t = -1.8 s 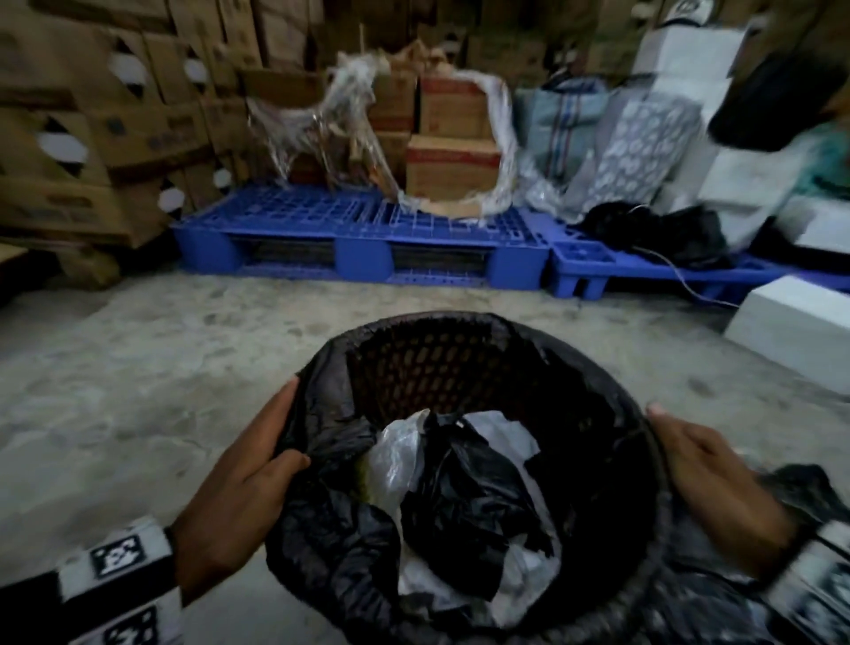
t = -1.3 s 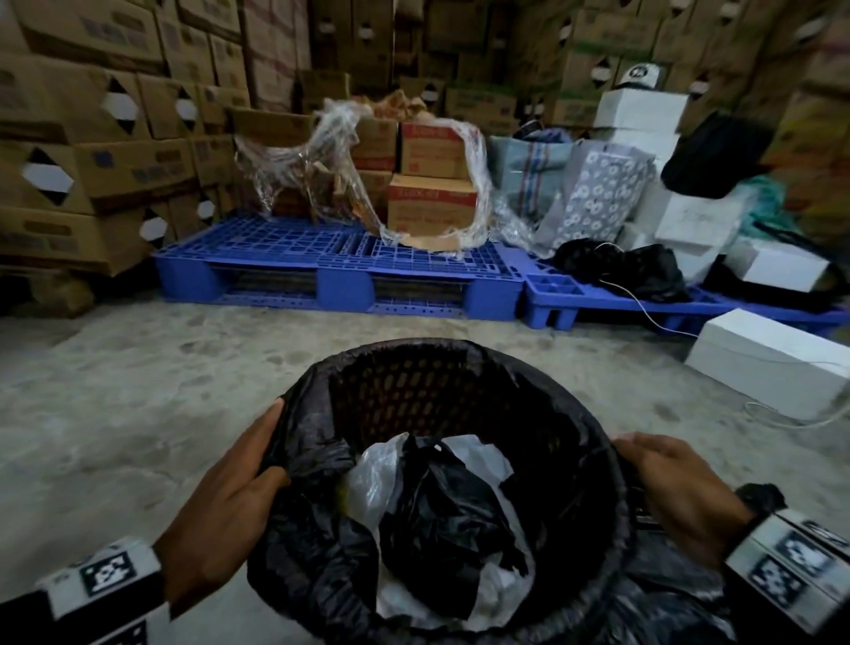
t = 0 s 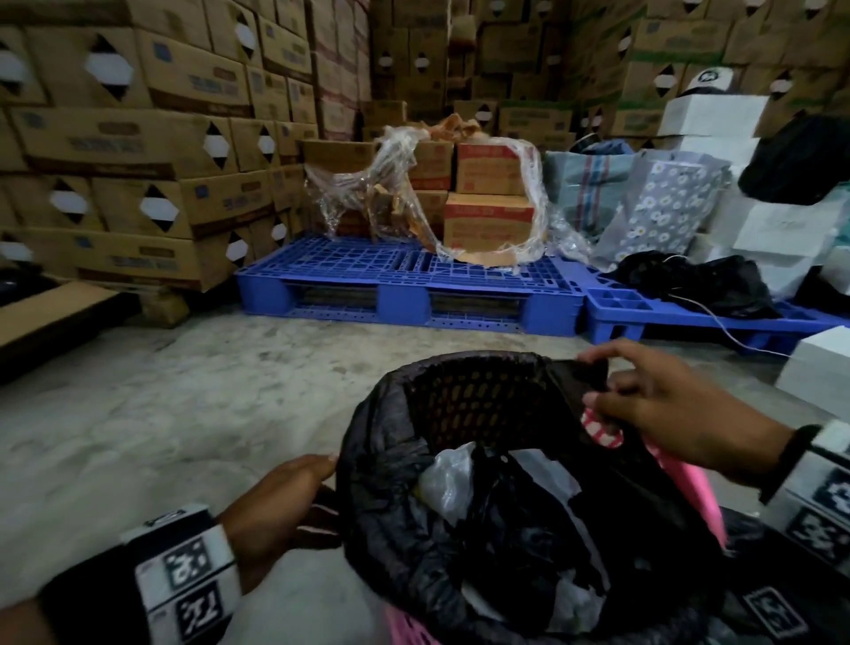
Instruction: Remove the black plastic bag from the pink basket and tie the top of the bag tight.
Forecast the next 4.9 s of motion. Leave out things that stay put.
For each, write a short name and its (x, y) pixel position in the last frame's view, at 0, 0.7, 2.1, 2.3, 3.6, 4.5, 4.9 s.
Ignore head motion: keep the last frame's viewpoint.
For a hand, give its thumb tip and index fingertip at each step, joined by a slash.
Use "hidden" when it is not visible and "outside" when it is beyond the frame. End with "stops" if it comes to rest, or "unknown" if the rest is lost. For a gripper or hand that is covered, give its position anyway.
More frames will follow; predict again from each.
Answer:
filled black plastic bag: (511, 505) (456, 507) (519, 479) (526, 490) (488, 508) (541, 459) (527, 466)
left hand: (343, 455)/(362, 479) (309, 368)/(307, 350) (499, 335)/(541, 326) (496, 336)/(503, 334) (418, 333)/(421, 334) (558, 319)/(546, 368) (537, 335)/(507, 373)
right hand: (582, 397)/(571, 367) (433, 328)/(407, 316) (534, 331)/(519, 335) (571, 350)/(563, 356) (420, 387)/(450, 403) (540, 287)/(567, 311) (529, 376)/(532, 380)

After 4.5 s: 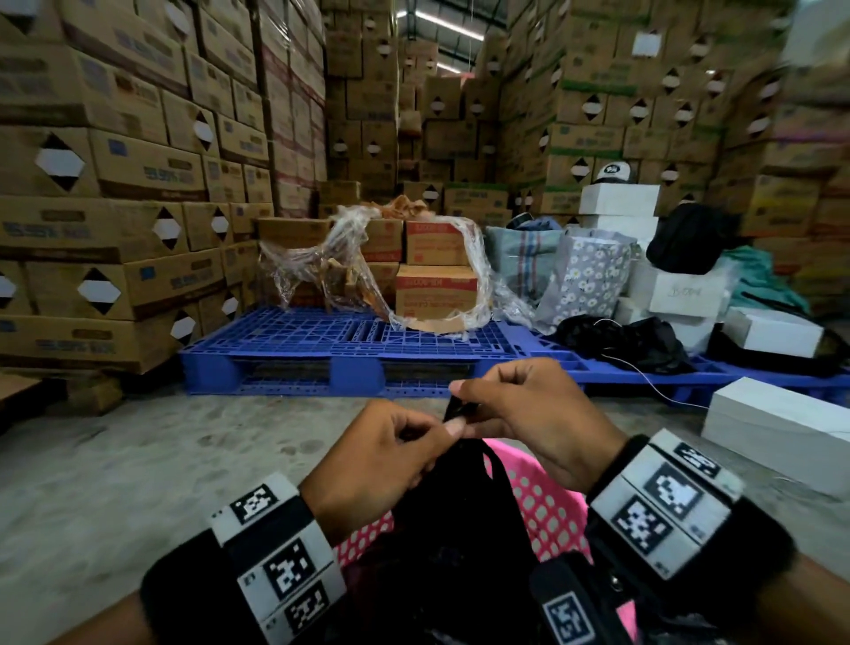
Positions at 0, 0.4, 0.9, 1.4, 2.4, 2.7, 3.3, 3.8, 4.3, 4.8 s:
filled black plastic bag: (452, 559) (442, 565) (438, 580) (444, 584) (437, 630) (441, 642) (439, 613) (432, 616) (431, 612) (438, 617)
left hand: (464, 419)/(460, 462) (449, 433)/(423, 472) (452, 449)/(440, 451) (443, 433)/(446, 461) (341, 480)/(325, 503) (454, 477)/(460, 493) (445, 480)/(431, 512) (442, 488)/(432, 497) (432, 478)/(442, 494) (430, 492)/(437, 495)
right hand: (451, 386)/(472, 410) (448, 470)/(451, 472) (453, 456)/(454, 458) (444, 475)/(441, 449) (575, 494)/(609, 519) (462, 476)/(468, 489) (452, 516)/(449, 517) (445, 496)/(442, 502) (454, 470)/(457, 468) (457, 486)/(464, 489)

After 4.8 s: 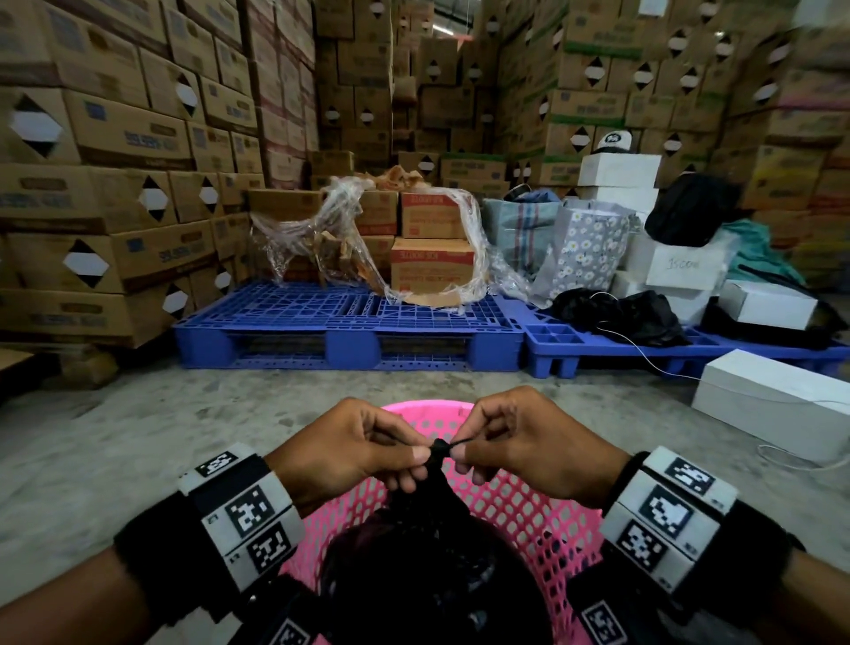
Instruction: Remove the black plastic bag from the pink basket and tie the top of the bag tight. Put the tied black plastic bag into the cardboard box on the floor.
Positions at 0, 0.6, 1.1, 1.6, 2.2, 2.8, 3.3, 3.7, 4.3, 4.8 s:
filled black plastic bag: (433, 572) (430, 587) (432, 577) (448, 522) outside hidden hidden hidden outside hidden
left hand: (426, 455)/(432, 458) (373, 459)/(376, 462) (414, 447)/(420, 450) (434, 423)/(434, 422) outside unknown
right hand: (452, 449)/(459, 452) (518, 456)/(522, 462) (519, 490)/(520, 416) (555, 472)/(540, 447) outside unknown

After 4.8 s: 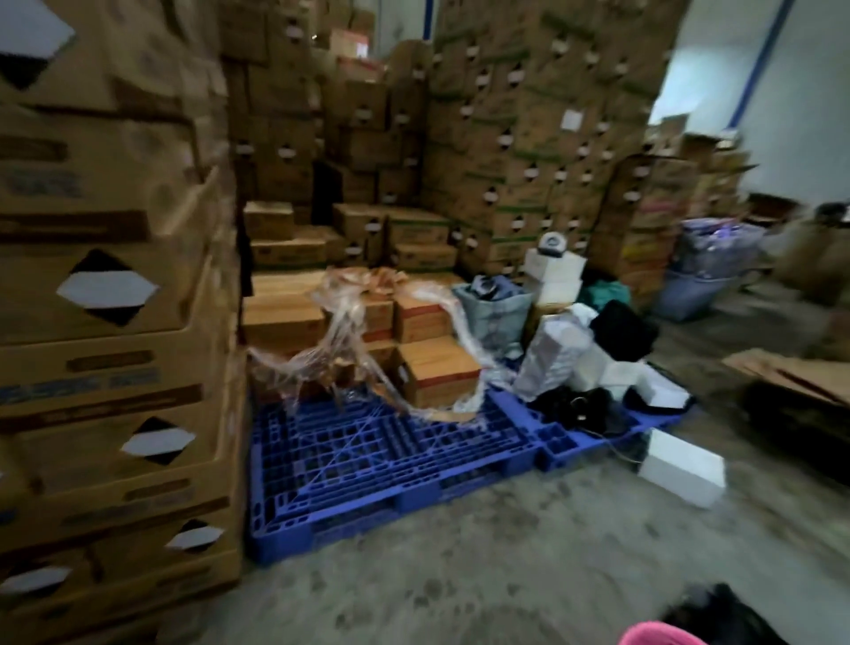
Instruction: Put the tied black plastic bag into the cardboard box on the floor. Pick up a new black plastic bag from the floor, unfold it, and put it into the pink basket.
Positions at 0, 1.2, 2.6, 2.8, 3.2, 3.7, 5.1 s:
new empty black plastic bag: (724, 618) (724, 618) outside outside outside outside outside

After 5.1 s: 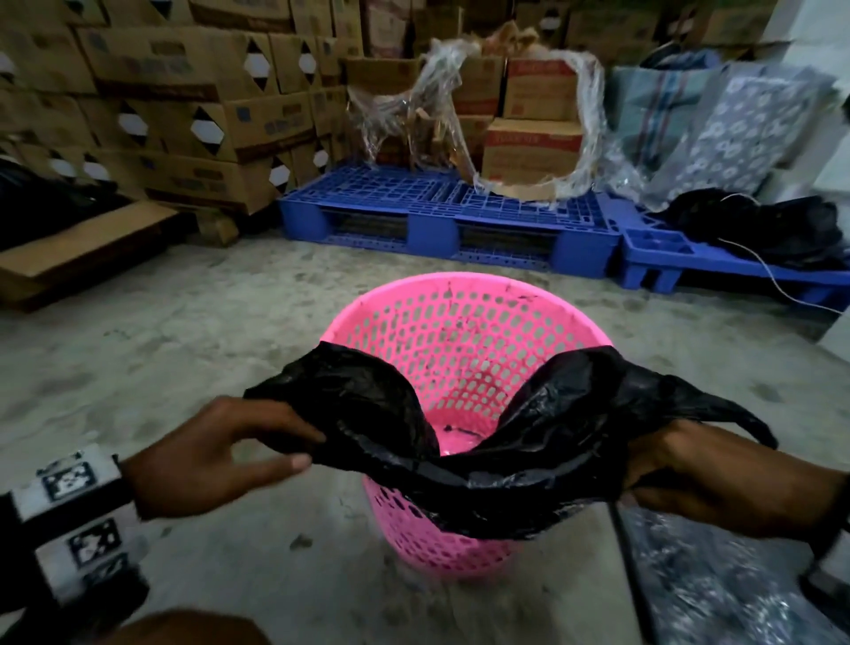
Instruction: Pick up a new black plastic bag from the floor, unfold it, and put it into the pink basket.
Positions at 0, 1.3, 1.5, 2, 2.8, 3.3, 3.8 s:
pink perforated basket: (458, 419) (458, 419) (458, 419) (458, 419) (464, 396) (443, 414) (435, 448)
new empty black plastic bag: (498, 459) (484, 387) (487, 387) (478, 382) (419, 358) (429, 327) (423, 343)
left hand: (319, 468)/(341, 440) (348, 301)/(346, 299) (355, 323)/(355, 303) (352, 303)/(333, 293) (437, 440)/(444, 397) (311, 339)/(349, 341) (362, 373)/(366, 375)
right hand: (491, 505)/(491, 516) (595, 312)/(603, 319) (578, 331)/(585, 318) (589, 335)/(598, 338) (568, 372)/(555, 361) (527, 418)/(507, 391) (536, 366)/(506, 335)

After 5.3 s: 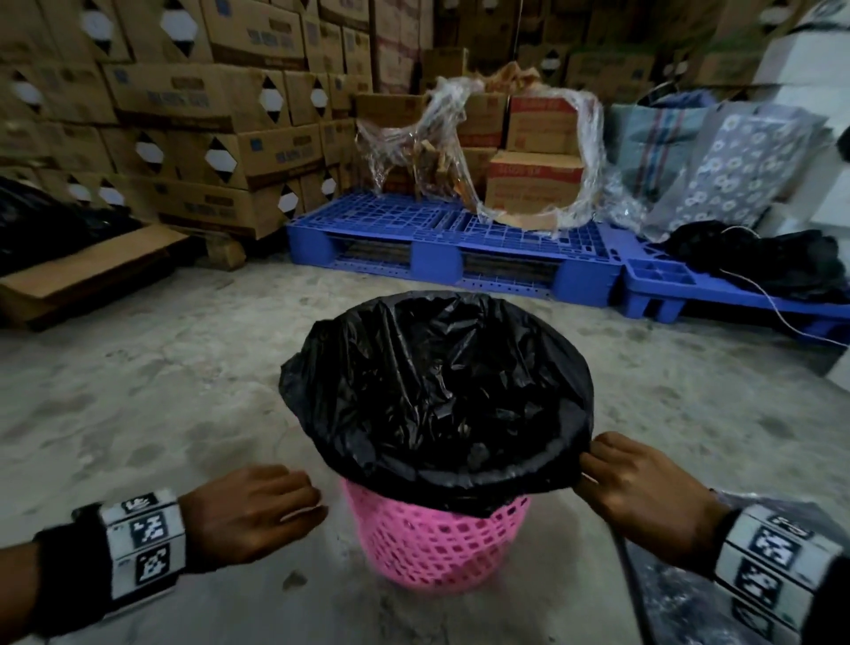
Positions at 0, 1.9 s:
new empty black plastic bag: (445, 399) (468, 404)
left hand: (316, 506)/(319, 502) (367, 366)/(358, 320)
right hand: (585, 472)/(595, 494) (446, 411)/(434, 389)

